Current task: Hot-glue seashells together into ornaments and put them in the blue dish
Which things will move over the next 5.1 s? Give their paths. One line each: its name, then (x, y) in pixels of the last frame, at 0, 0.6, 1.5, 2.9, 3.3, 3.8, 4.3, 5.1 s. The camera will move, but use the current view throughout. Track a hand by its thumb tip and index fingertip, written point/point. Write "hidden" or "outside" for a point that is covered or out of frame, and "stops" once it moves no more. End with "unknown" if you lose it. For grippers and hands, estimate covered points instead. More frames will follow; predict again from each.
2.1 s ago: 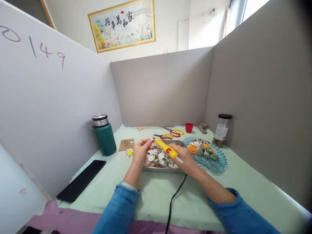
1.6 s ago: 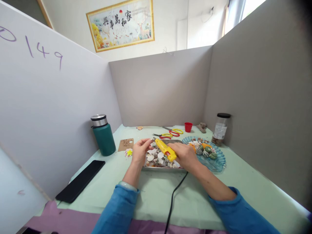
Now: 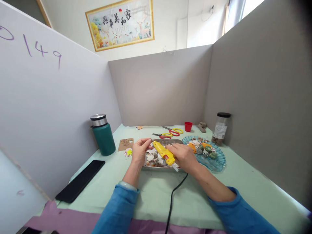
yellow hot glue gun: (164, 152) (165, 151) (169, 147) (163, 162) stops
small white shell: (152, 140) (152, 140) (149, 138) (153, 140) (157, 142) (157, 142) (158, 143) (158, 144)
green and white shell ornament: hidden hidden hidden (172, 140) (166, 142) (167, 141) (162, 141) (161, 143)
left hand: (152, 140)/(151, 140) (152, 140)/(150, 140) (148, 139)/(147, 139) (153, 141)/(151, 141) (157, 143)/(155, 143) (156, 142)/(156, 143) (158, 143)/(157, 144) (158, 144)/(157, 146)
right hand: (169, 152)/(166, 149) (169, 152)/(166, 148) (168, 153)/(169, 148) (170, 136)/(172, 141) (167, 139)/(165, 140) (169, 138)/(166, 137) (164, 142)/(162, 138) (163, 143)/(161, 140)

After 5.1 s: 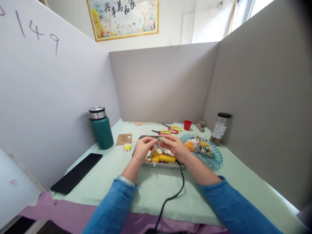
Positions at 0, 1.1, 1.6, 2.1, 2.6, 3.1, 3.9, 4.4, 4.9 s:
left hand: (158, 140)/(156, 143) (158, 140)/(156, 143) (157, 139)/(155, 140) (162, 144)/(159, 139) (157, 138)/(158, 138) (159, 140)/(162, 138) (162, 143)/(161, 141) (161, 142)/(161, 140) (158, 140)/(159, 137)
right hand: (163, 140)/(160, 136) (162, 141)/(159, 138) (161, 140)/(159, 139) (163, 137)/(159, 141) (164, 138)/(163, 139) (165, 137)/(162, 137) (163, 141)/(166, 145) (163, 141)/(165, 146) (165, 139)/(165, 142)

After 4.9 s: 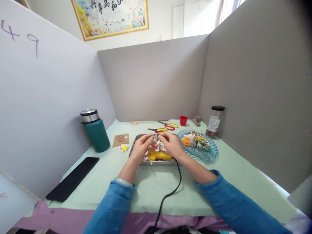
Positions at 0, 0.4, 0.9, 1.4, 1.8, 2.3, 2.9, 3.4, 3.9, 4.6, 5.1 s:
right hand: (160, 137)/(160, 140) (159, 137)/(158, 138) (155, 141)/(156, 140) (156, 142)/(157, 143) (156, 143)/(157, 145) (155, 143)/(156, 144) (158, 141)/(156, 143) stops

